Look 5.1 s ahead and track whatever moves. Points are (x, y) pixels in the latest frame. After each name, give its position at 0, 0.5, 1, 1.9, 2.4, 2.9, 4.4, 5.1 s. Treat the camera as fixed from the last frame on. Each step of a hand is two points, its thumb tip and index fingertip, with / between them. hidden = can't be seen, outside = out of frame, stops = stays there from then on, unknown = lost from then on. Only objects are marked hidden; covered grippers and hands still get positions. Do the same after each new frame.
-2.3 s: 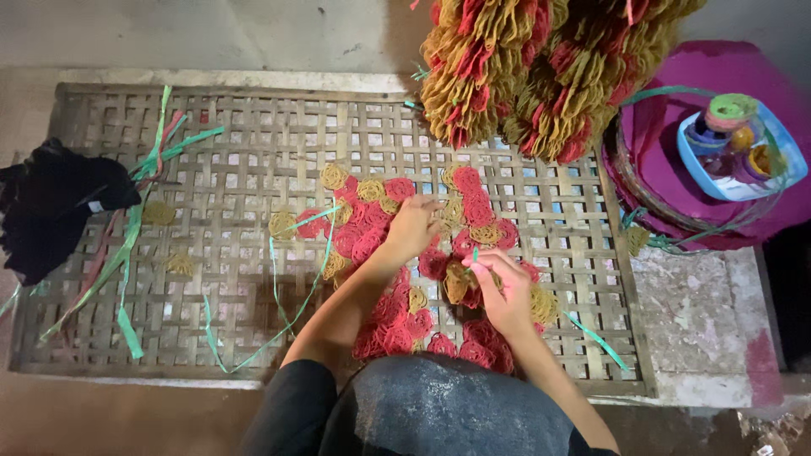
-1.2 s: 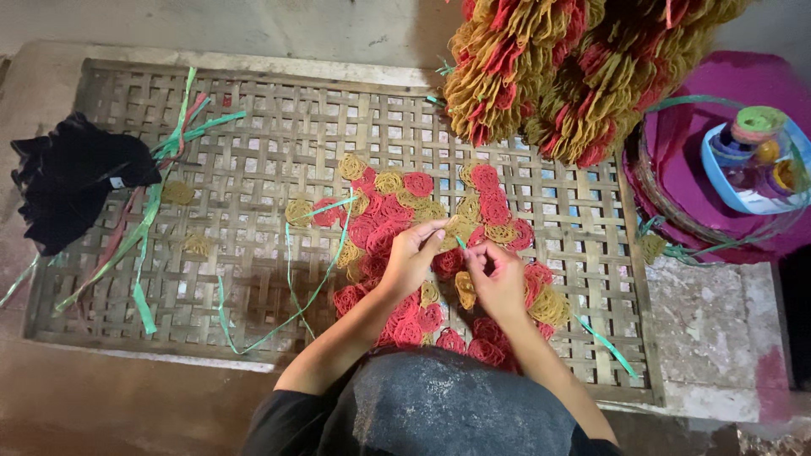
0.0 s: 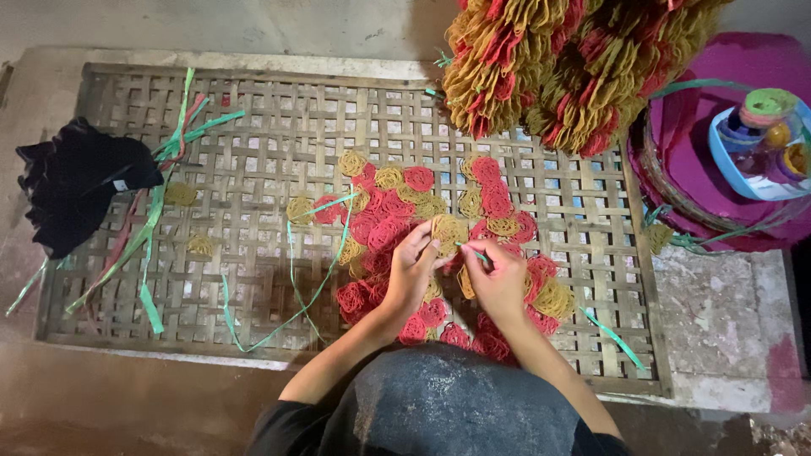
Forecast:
yellow coiled cracker: (449, 232) (454, 234) (456, 236) (456, 252) (458, 270) hidden hidden hidden
yellow coiled cracker: (471, 201) (471, 201) (471, 201) (471, 201) (471, 201) (471, 201) (458, 226) (468, 245)
left hand: (436, 240)/(444, 222) (447, 248)/(454, 226) (443, 248)/(447, 220) (441, 250)/(452, 243) (434, 248)/(442, 245) (442, 253)/(448, 250) (442, 225)/(453, 214) (456, 255)/(466, 243)
right hand: (466, 249)/(467, 246) (465, 247)/(469, 245) (465, 248)/(469, 247) (458, 258)/(464, 243) (479, 278)/(469, 267) (452, 301)/(451, 259) (472, 245)/(478, 247) (479, 249)/(481, 240)

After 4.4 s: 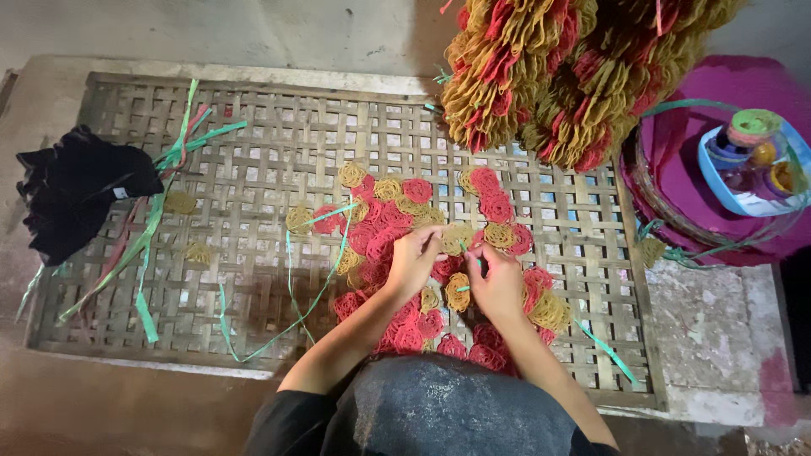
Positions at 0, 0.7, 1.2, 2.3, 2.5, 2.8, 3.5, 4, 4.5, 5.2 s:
yellow coiled cracker: (455, 238) (465, 257) hidden hidden hidden hidden hidden hidden hidden hidden
yellow coiled cracker: hidden hidden hidden (446, 236) (456, 246) (458, 262) hidden hidden hidden hidden
yellow coiled cracker: (387, 189) (387, 189) (387, 189) (387, 189) (387, 189) (387, 189) (412, 210) (429, 223) (394, 212) (394, 212)
left hand: (439, 237)/(451, 226) (453, 266)/(463, 254) (424, 203)/(428, 186) (436, 245)/(441, 229) (437, 252)/(452, 237) (443, 261)/(452, 254) (396, 188)/(384, 165) (422, 223)/(433, 209) (428, 259)/(434, 225) (433, 248)/(436, 242)
right hand: (469, 256)/(474, 259) (476, 261)/(478, 252) (476, 275)/(466, 273) (459, 254)/(462, 255) (460, 256)/(461, 256) (466, 261)/(459, 258) (459, 282)/(454, 278) (456, 255)/(456, 255) (469, 258)/(464, 259) (458, 262)/(458, 268)

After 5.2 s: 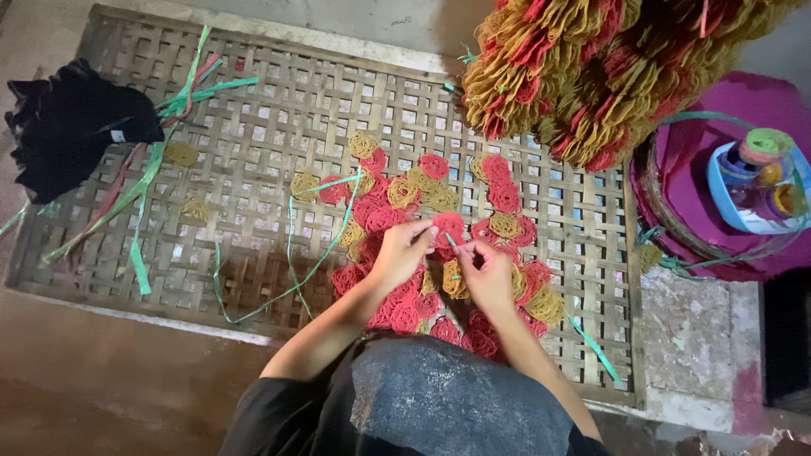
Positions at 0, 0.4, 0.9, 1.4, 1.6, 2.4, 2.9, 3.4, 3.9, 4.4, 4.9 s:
green string with threaded crackers: (455, 279) (457, 279) (465, 273) (464, 280) (466, 275) (455, 278) (480, 280) (452, 280) (438, 281) (432, 277) (442, 277)
red coiled cracker: (447, 229) (467, 242) hidden hidden hidden hidden hidden hidden hidden hidden hidden
red coiled cracker: hidden hidden hidden hidden (452, 236) (472, 228) hidden hidden hidden hidden hidden
red coiled cracker: hidden hidden hidden hidden hidden hidden hidden (473, 225) (459, 213) (439, 200) (436, 230)
left hand: (435, 233)/(438, 227) (449, 245)/(458, 235) (448, 253)/(470, 220) (444, 254)/(465, 221) (443, 244)/(467, 216) (454, 245)/(465, 230) (480, 268)/(496, 250) (463, 216)/(485, 206) (457, 209)/(464, 199) (431, 198)/(438, 190) (425, 233)/(435, 221)
right hand: (457, 249)/(457, 255) (466, 250)/(461, 248) (488, 265)/(487, 263) (485, 262)/(481, 257) (491, 262)/(486, 257) (468, 251)/(462, 254) (480, 270)/(478, 259) (446, 280)/(452, 264) (434, 270)/(440, 263) (425, 256)/(425, 258) (442, 247)/(430, 265)

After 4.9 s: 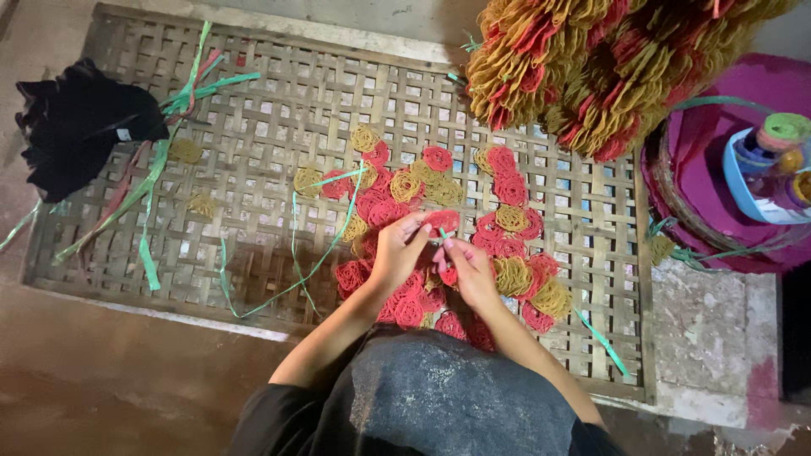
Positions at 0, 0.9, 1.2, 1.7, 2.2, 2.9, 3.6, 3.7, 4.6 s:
red coiled cracker: (441, 223) (436, 226) (435, 228) (437, 233) (441, 236) (444, 243) (447, 255) (447, 255) hidden
left hand: (430, 226)/(439, 215) (427, 228)/(434, 217) (425, 232)/(429, 223) (431, 238)/(433, 227) (435, 240)/(435, 228) (441, 250)/(440, 237) (442, 248)/(446, 244) (441, 246)/(446, 242) (451, 276)/(477, 248)
right hand: (447, 240)/(435, 258) (452, 244)/(445, 257) (451, 245)/(454, 252) (453, 240)/(461, 252) (457, 237)/(463, 248) (455, 240)/(457, 245) (457, 256)/(461, 244) (458, 262)/(459, 254) (462, 271)/(457, 276)

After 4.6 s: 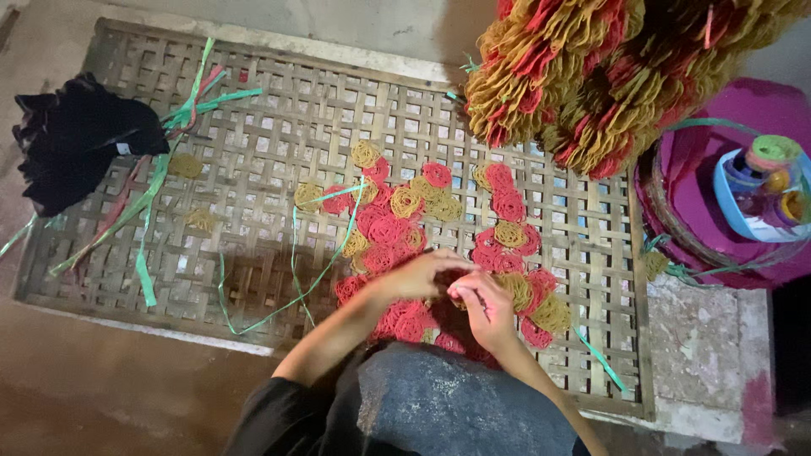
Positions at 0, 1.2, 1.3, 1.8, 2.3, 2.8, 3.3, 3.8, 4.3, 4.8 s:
yellow coiled cracker: (405, 201) (437, 234) (439, 236) (446, 238) (451, 252) hidden hidden hidden hidden hidden
yellow coiled cracker: hidden hidden hidden hidden hidden hidden (440, 238) (446, 244) (457, 255) hidden
left hand: (450, 291)/(475, 262) (430, 235)/(439, 220) (433, 237)/(441, 223) (436, 250)/(444, 228) (435, 261)/(444, 253) (449, 247)/(461, 232) (437, 245)/(430, 234) (440, 252)/(440, 234) (439, 265)/(449, 257) (444, 234)/(454, 221)
right hand: (461, 286)/(457, 291) (451, 252)/(453, 255) (451, 252)/(453, 257) (448, 250)/(451, 259) (454, 258)/(447, 249) (460, 268)/(455, 262) (462, 269)/(459, 273) (458, 259)/(461, 261) (455, 266)/(454, 267) (459, 267)/(454, 264)

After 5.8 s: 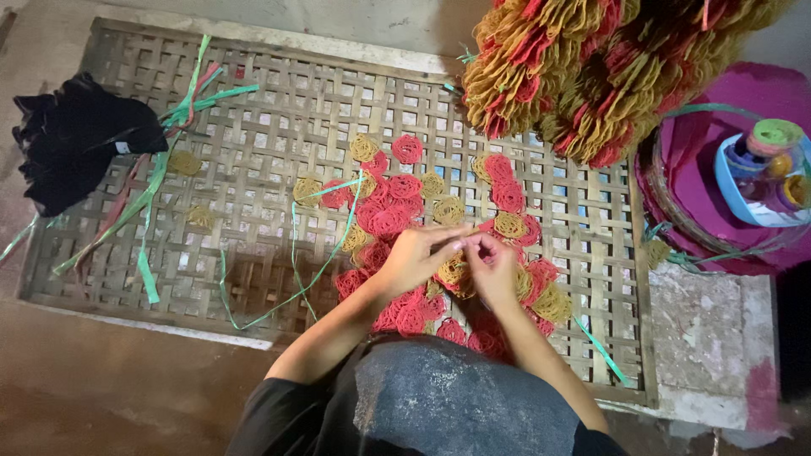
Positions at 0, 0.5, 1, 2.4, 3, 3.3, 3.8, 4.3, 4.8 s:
yellow coiled cracker: (432, 186) (432, 186) (432, 186) hidden (447, 218) (451, 223) (454, 224) (454, 228) (452, 237)
left hand: (450, 242)/(464, 225) (466, 232)/(480, 222) (444, 200)/(453, 193) (454, 188)/(443, 162) (436, 213)/(446, 214) (442, 223)/(447, 214) (444, 226)/(451, 217) (446, 232)/(451, 218) (442, 238)/(447, 230)

